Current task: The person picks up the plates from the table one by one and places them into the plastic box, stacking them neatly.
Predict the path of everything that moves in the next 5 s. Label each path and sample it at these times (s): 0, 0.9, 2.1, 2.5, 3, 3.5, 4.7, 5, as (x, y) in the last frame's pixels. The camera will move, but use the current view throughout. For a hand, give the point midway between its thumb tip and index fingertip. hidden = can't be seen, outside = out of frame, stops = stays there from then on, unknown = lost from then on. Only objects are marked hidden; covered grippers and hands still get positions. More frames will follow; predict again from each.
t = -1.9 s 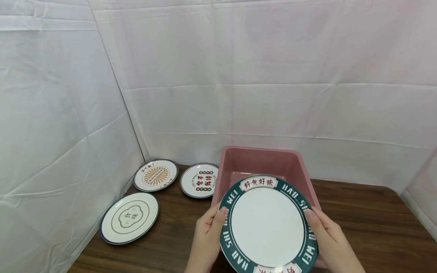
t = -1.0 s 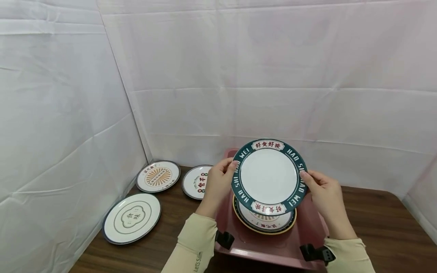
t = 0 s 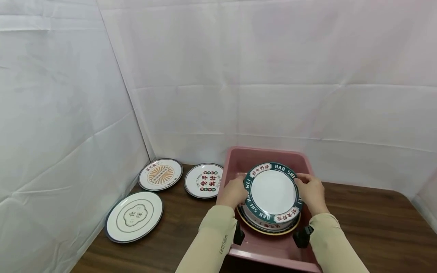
teal-rimmed plate with white lettering: (273, 192) (269, 198) (267, 204) (266, 204) (266, 204) (267, 208) stops
left hand: (245, 181) (244, 184) (244, 198) stops
right hand: (294, 174) (291, 181) (280, 190) (279, 190) (278, 192) (293, 168) (378, 225) (384, 225)

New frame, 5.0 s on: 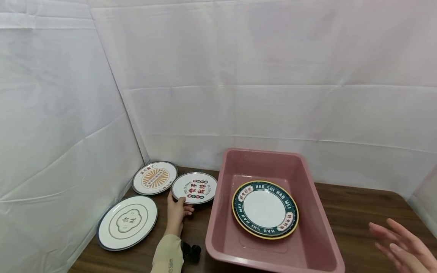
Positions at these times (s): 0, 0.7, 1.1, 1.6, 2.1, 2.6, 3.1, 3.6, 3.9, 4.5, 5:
white plate with red characters: (195, 188) (180, 186) (213, 189) (267, 209) (282, 217) (281, 181) (278, 170) (270, 176) (264, 185) (264, 192) (264, 196)
left hand: (181, 191) (162, 192) (187, 187) (230, 196) (238, 205) (242, 170) (244, 159) (243, 159) (241, 164) (243, 166) (241, 170)
right hand: (383, 227) (373, 224) (344, 219) (305, 215) (314, 206) (313, 170) (307, 158) (295, 175) (291, 179) (289, 177) (288, 181)

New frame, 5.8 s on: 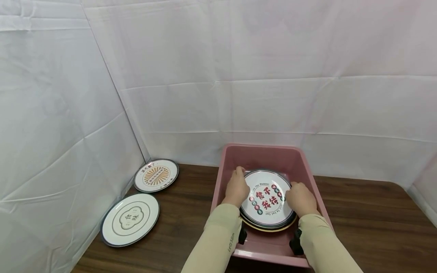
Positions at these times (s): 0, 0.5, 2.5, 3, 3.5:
right hand: (290, 187) (286, 192) (412, 208) (390, 218) (388, 218)

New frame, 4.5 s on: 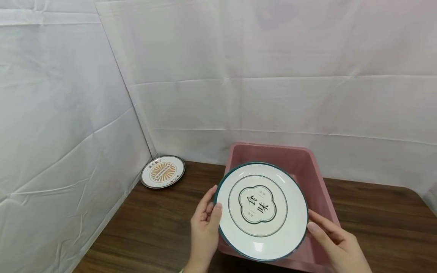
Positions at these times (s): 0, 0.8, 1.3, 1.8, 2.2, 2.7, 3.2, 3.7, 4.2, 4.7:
white plate with flower outline: hidden (267, 210) (271, 187) (273, 172) (273, 168) (273, 176) (273, 185) (270, 197) (270, 201) (269, 203)

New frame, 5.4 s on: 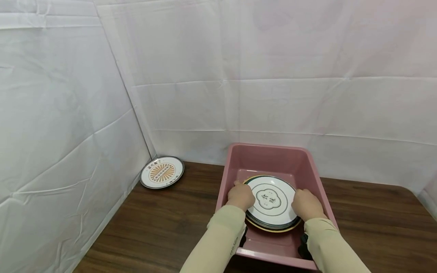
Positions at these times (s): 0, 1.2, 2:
left hand: (248, 191) (146, 186) (156, 186)
right hand: (296, 197) (378, 192) (401, 215)

